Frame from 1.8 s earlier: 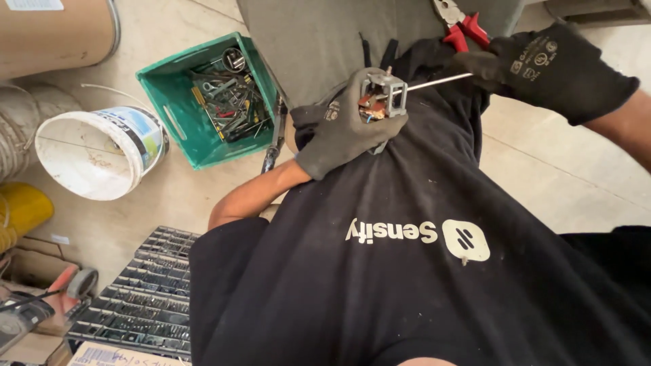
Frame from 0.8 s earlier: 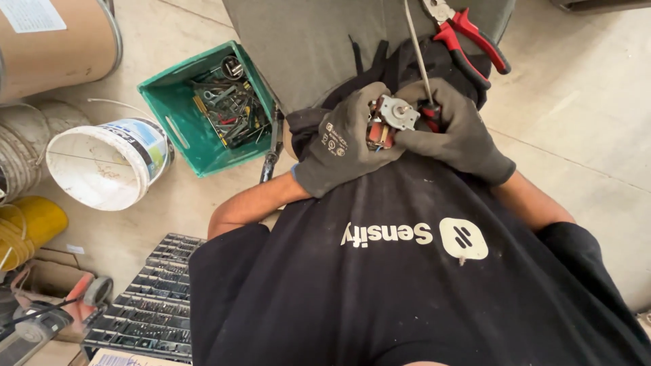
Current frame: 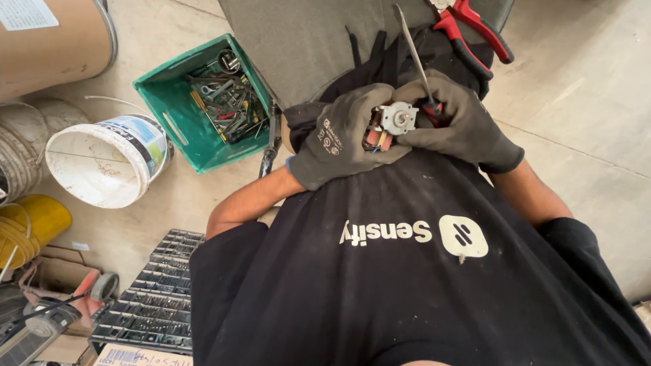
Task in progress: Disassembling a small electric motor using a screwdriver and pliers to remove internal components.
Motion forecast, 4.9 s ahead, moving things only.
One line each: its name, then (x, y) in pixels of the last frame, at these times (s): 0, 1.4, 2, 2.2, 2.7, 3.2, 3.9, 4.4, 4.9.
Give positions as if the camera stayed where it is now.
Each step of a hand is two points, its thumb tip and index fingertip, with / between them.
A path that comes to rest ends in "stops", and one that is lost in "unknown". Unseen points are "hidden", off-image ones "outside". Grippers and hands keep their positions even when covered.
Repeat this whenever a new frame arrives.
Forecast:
small electric motor: (390, 125) (385, 126) (380, 125) (379, 124) (383, 121) (381, 111) (382, 111) (383, 113) (381, 118)
left hand: (409, 151)/(390, 93) (377, 135)/(390, 98) (340, 119)/(383, 100) (339, 115)/(387, 109) (367, 119)/(385, 93) (389, 120)/(388, 85) (381, 105)/(383, 82) (375, 110)/(382, 76) (369, 118)/(386, 89)
right hand: (396, 141)/(395, 100) (388, 148)/(392, 107) (391, 147)/(391, 113) (391, 146)/(392, 110) (392, 140)/(393, 103) (395, 107)/(394, 84) (399, 111)/(397, 82) (397, 116)/(398, 89) (393, 135)/(395, 100)

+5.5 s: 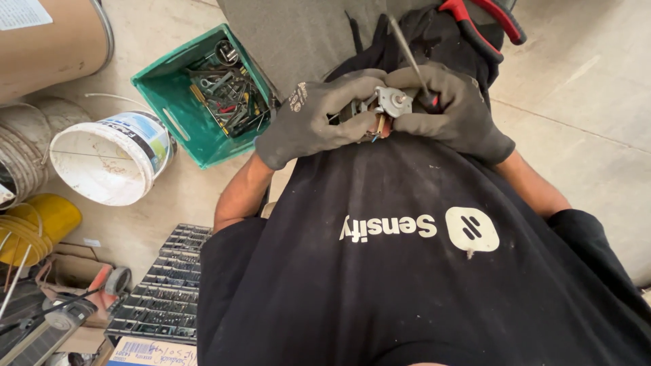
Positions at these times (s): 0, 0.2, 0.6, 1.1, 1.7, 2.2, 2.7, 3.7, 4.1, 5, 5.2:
small electric motor: (382, 111) (386, 112) (380, 117) (372, 100) (367, 93) (369, 95) (385, 93) (403, 86) (416, 95) (366, 88) (334, 59)
red-handled screwdriver: (425, 89) (425, 85) (426, 87) (420, 64) (415, 53) (417, 52) (421, 59) (445, 50) (430, 64) (479, 37) (449, 74)
long silver bolt: hidden hidden hidden (331, 53) outside hidden hidden hidden hidden hidden hidden
left hand: (372, 113)/(385, 92) (372, 121)/(380, 90) (369, 105)/(381, 96) (328, 52)/(345, 35) (301, 1)/outside outside (386, 113)/(386, 36) (429, 112)/(410, 69) (437, 137)/(410, 94) (389, 107)/(380, 56) (363, 70)/(340, 20)
right hand: (391, 124)/(389, 81) (398, 127)/(392, 91) (397, 115)/(395, 97) (396, 91)/(392, 63) (396, 87)/(388, 60) (393, 85)/(384, 55) (397, 96)/(391, 60) (411, 77)/(405, 53) (418, 111)/(414, 85) (441, 84)/(446, 30) (446, 94)/(434, 68)

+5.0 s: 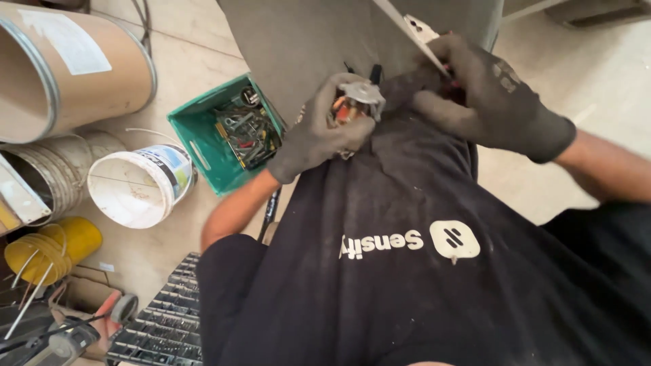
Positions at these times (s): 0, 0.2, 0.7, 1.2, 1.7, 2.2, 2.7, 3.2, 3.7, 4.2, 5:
small electric motor: (354, 108) (332, 88) (335, 91) (360, 101) (356, 106) (361, 116) (369, 120) (369, 118) (360, 137) (370, 137) (336, 100)
red-handled screwdriver: (442, 69) (423, 99) (407, 110) (386, 106) (392, 110) (394, 121) (400, 121) (405, 115) (397, 149) (411, 153) (369, 111)
left hand: (372, 122)/(366, 83) (354, 96)/(338, 59) (357, 105)/(338, 70) (374, 112)/(344, 76) (369, 129)/(353, 83) (379, 133)/(360, 101) (366, 119)/(370, 107) (370, 110)/(369, 108) (373, 169)/(370, 117) (388, 162)/(386, 123) (352, 110)/(324, 65)
right hand: (416, 106)/(417, 64) (422, 115)/(412, 95) (416, 125)/(398, 99) (399, 130)/(380, 104) (408, 141)/(393, 109) (409, 148)/(393, 121) (424, 145)/(401, 118) (439, 139)/(406, 114) (405, 160)/(387, 130) (419, 173)/(427, 153) (374, 126)/(368, 102)

